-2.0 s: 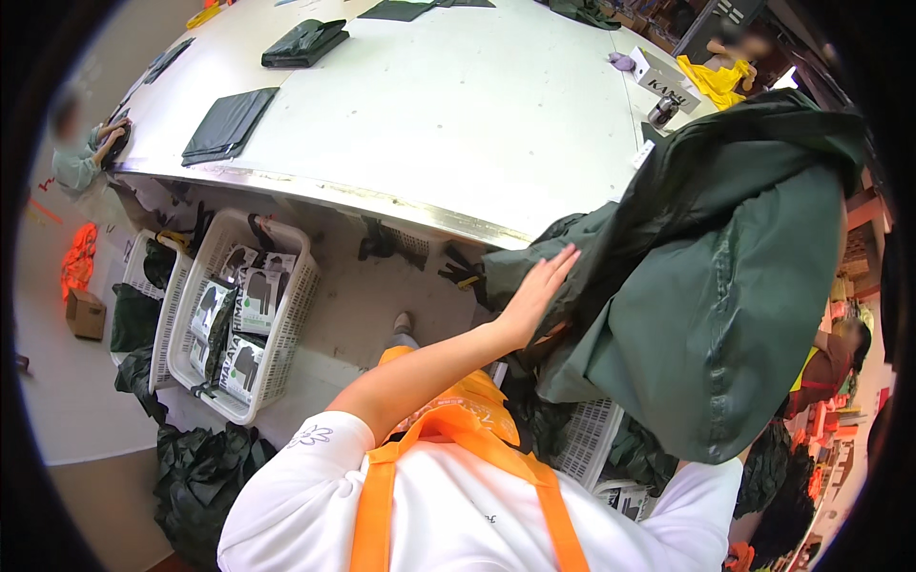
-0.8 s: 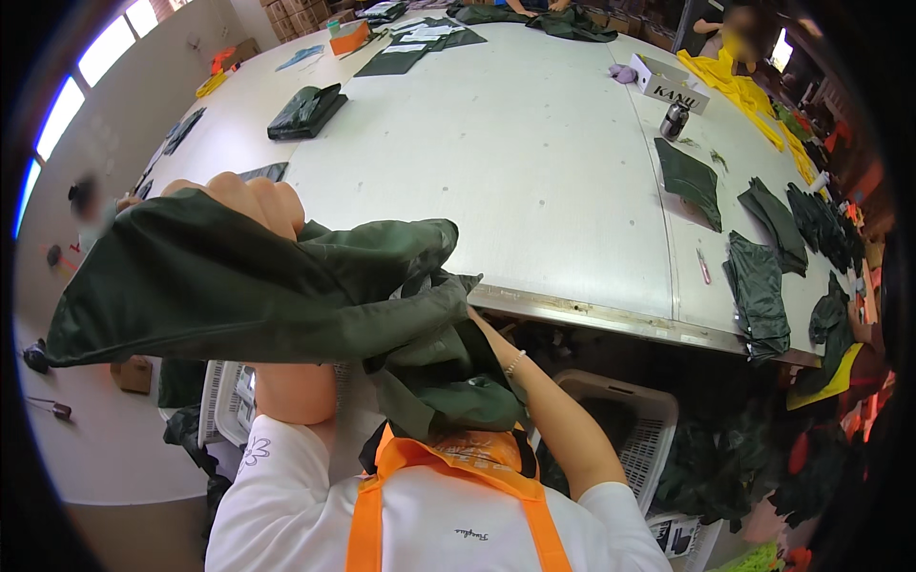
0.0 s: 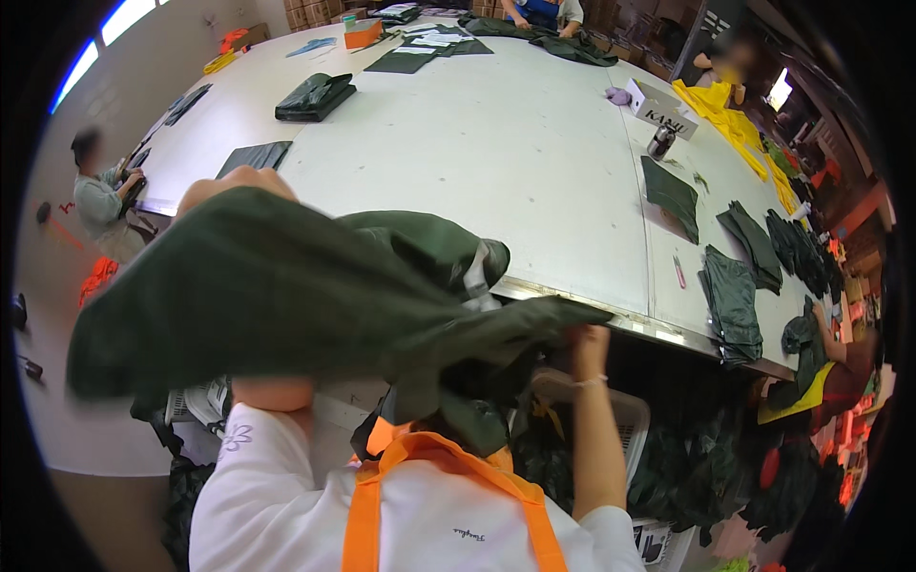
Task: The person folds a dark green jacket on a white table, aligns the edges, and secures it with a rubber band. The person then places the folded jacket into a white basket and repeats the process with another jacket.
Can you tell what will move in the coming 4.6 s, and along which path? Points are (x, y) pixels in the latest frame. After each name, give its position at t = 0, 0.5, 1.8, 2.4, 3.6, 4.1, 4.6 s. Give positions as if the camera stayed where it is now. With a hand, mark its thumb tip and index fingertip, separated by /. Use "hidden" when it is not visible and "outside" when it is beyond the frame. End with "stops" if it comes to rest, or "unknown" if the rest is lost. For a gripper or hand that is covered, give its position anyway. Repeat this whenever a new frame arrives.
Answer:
dark green jacket: (358, 307) (445, 236) (468, 174) (477, 200) (487, 195) (473, 189) (467, 199)
left hand: (263, 206)/(290, 202) (154, 173)/(165, 150) (428, 177)/(429, 178) (466, 174)/(475, 180) (479, 160)/(486, 147) (421, 130)/(413, 121) (483, 213)/(486, 203)
right hand: (578, 309)/(570, 324) (786, 225)/(786, 223) (577, 204)/(575, 208) (517, 170)/(512, 177) (532, 217)/(540, 197) (541, 172)/(546, 168) (556, 159)/(556, 162)

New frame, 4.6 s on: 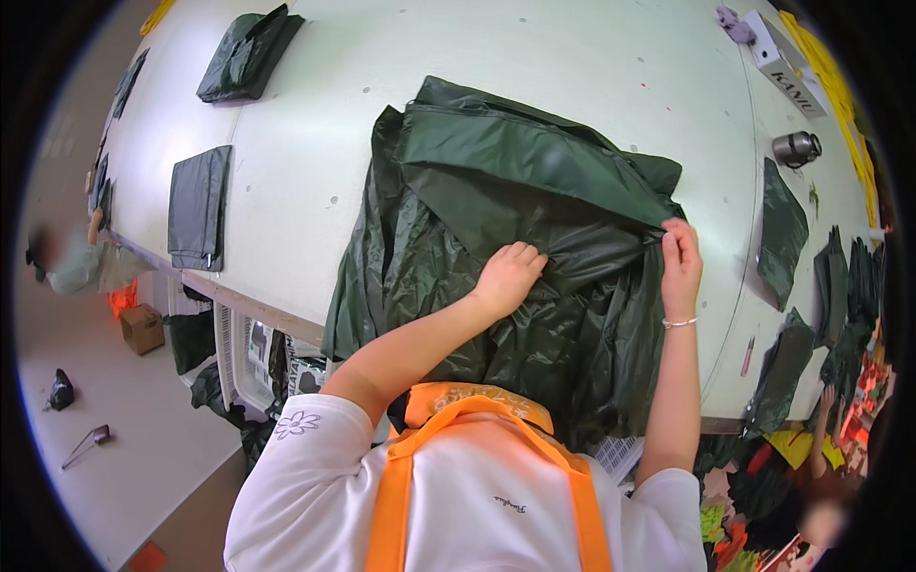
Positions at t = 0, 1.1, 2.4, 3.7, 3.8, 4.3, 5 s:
dark green jacket: (512, 257) (576, 269) (569, 248) (517, 265) (516, 268) (521, 266) (523, 272)
small thread snips: (747, 356) (751, 353) (685, 189) (727, 331) stops
left hand: (536, 279)/(541, 261) (621, 182)/(620, 157) (662, 183)/(659, 180) (509, 184)/(527, 160) (534, 221)/(553, 203) (538, 198)/(529, 211) (537, 224)/(538, 205)
right hand: (670, 233)/(667, 232) (741, 355)/(756, 353) (674, 191)/(683, 188) (562, 236)/(552, 199) (536, 249)/(532, 221) (543, 239)/(554, 245) (550, 206)/(558, 212)

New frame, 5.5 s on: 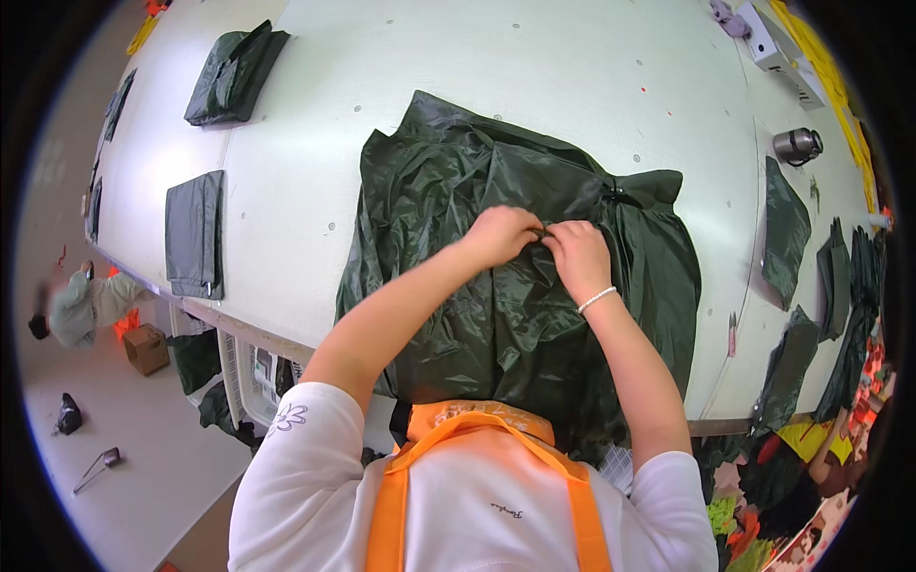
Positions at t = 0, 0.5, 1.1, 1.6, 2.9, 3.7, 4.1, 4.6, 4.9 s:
dark green jacket: (518, 286) (530, 289) (531, 278) (527, 282) (538, 270) (553, 267) stops
left hand: (531, 238)/(536, 226) (530, 238)/(542, 218) (538, 213)/(541, 203) (536, 196)/(539, 172) (581, 186)/(587, 157) (614, 182)/(614, 174) (616, 169)/(612, 167) (562, 140)/(555, 139) (490, 118)/(476, 117)
right hand: (548, 241)/(552, 233) (606, 201)/(611, 184) (582, 187)/(579, 183) (565, 196)/(565, 185) (603, 158)/(607, 154) (624, 178)/(628, 176) (627, 172)/(628, 171) (643, 179)/(645, 178) (657, 189)/(659, 186)

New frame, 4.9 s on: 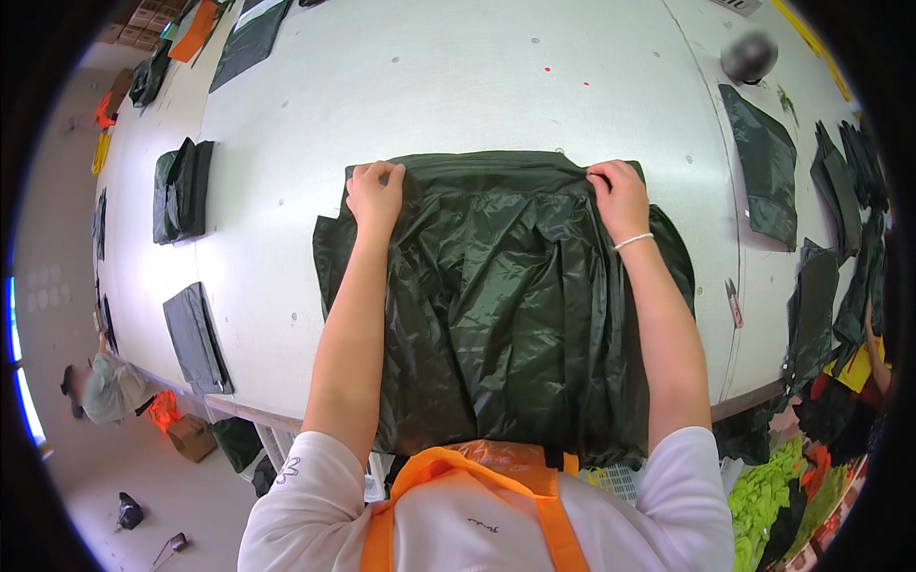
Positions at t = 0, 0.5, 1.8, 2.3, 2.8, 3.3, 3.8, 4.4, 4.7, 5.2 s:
dark green jacket: (498, 303) (508, 309) (425, 373) (419, 363) (414, 375) (424, 371) (501, 305) (532, 305) (496, 310) (553, 568)
small thread snips: (734, 303) (723, 304) (308, 299) (335, 289) (314, 288) (316, 283) (667, 222) (737, 260) (746, 305) (746, 305)
left hand: (398, 170)/(387, 172) (355, 229)/(351, 233) (363, 273)/(348, 267) (319, 269)/(333, 261) (318, 275)/(331, 269) (316, 272)/(330, 263) (378, 261)/(367, 236) (606, 304)/(565, 264) (582, 265)/(560, 256) outside
right hand: (598, 177)/(599, 173) (721, 299)/(727, 296) (363, 271)/(365, 253) (377, 269)/(376, 243) (354, 275)/(346, 254) (351, 271)/(345, 256) (647, 220)/(660, 211) (724, 263)/(736, 253) (631, 336)/(640, 319) (597, 400)/(615, 370)

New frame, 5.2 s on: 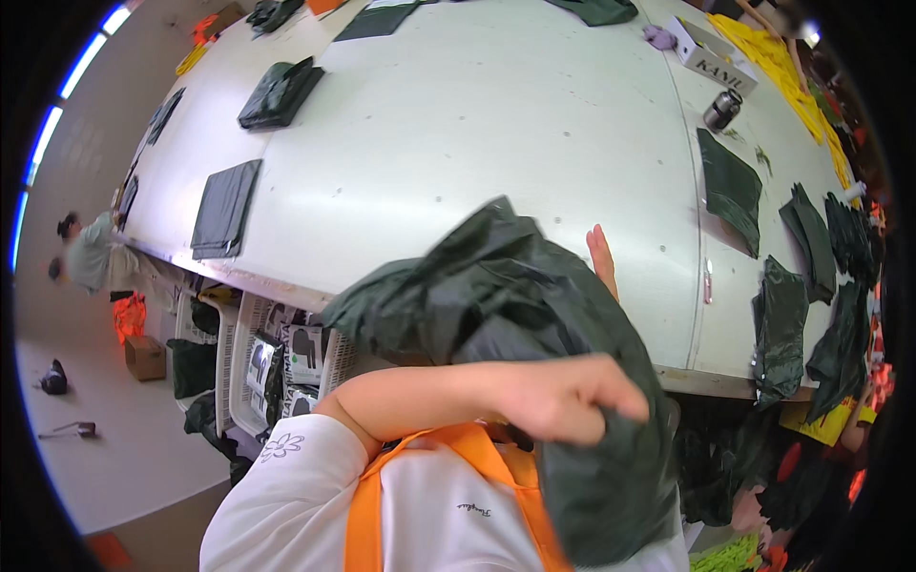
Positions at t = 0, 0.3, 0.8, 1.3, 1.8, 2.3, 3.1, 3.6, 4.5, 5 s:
dark green jacket: (530, 322) (516, 406) (513, 510) (426, 168) (449, 213) (481, 210) (486, 225) (501, 243) stops
small thread snips: (707, 280) (707, 280) (707, 280) (707, 280) (707, 280) (707, 280) (698, 266) (625, 313) (612, 315) (609, 314)
left hand: (585, 433)/(599, 442) (381, 536)/(413, 549) (366, 490)/(334, 417) outside (413, 286)/(400, 245) (418, 189)/(404, 155) (587, 319)/(576, 332) (589, 322)/(585, 319) (589, 307)/(584, 310) (584, 309)/(582, 314)
right hand: (568, 260)/(584, 235) (620, 379)/(619, 371) (775, 510)/(799, 475) unknown

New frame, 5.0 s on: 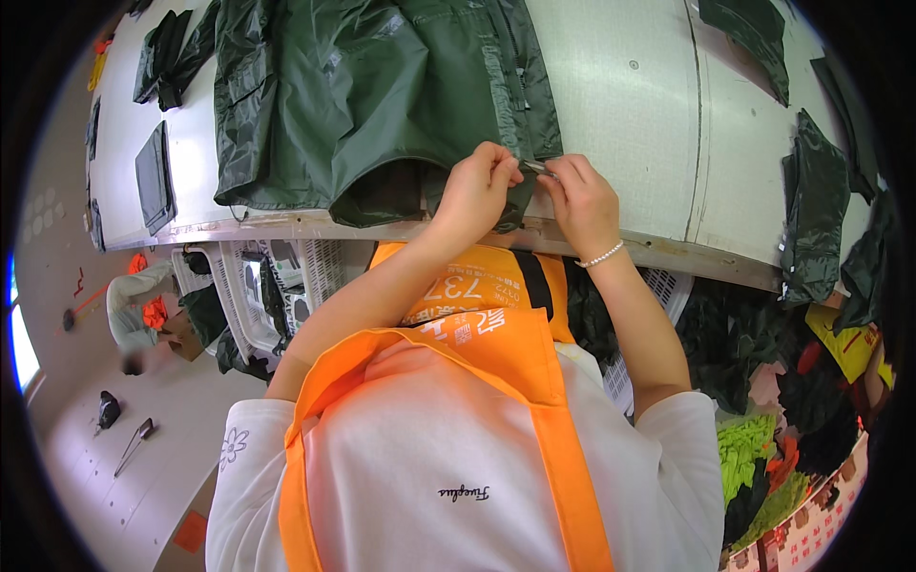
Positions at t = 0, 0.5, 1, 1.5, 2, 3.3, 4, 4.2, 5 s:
dark green jacket: (386, 100) (382, 103) (382, 105) (361, 96) (338, 49) (358, 61) (348, 56) (346, 66) (346, 78)
small thread snips: (540, 169) (544, 171) (579, 137) (539, 117) (707, 116) hidden (437, 77) (414, 87) (451, 41)
left hand: (510, 160)/(510, 167) (503, 157)/(505, 165) (378, 254)/(368, 258) (251, 82)/(284, 65) (399, 131)/(409, 107) (315, 220)/(297, 215) (379, 122)/(384, 99) (363, 125)/(370, 99) (405, 100)/(395, 100)
right hand: (546, 178)/(553, 172) (547, 176)/(557, 169) (561, 133)/(565, 144) (514, 110)/(528, 92) (697, 122)/(698, 104) (587, 104)/(587, 99) (443, 95)/(442, 79) (438, 100)/(436, 95) (462, 60)/(475, 61)

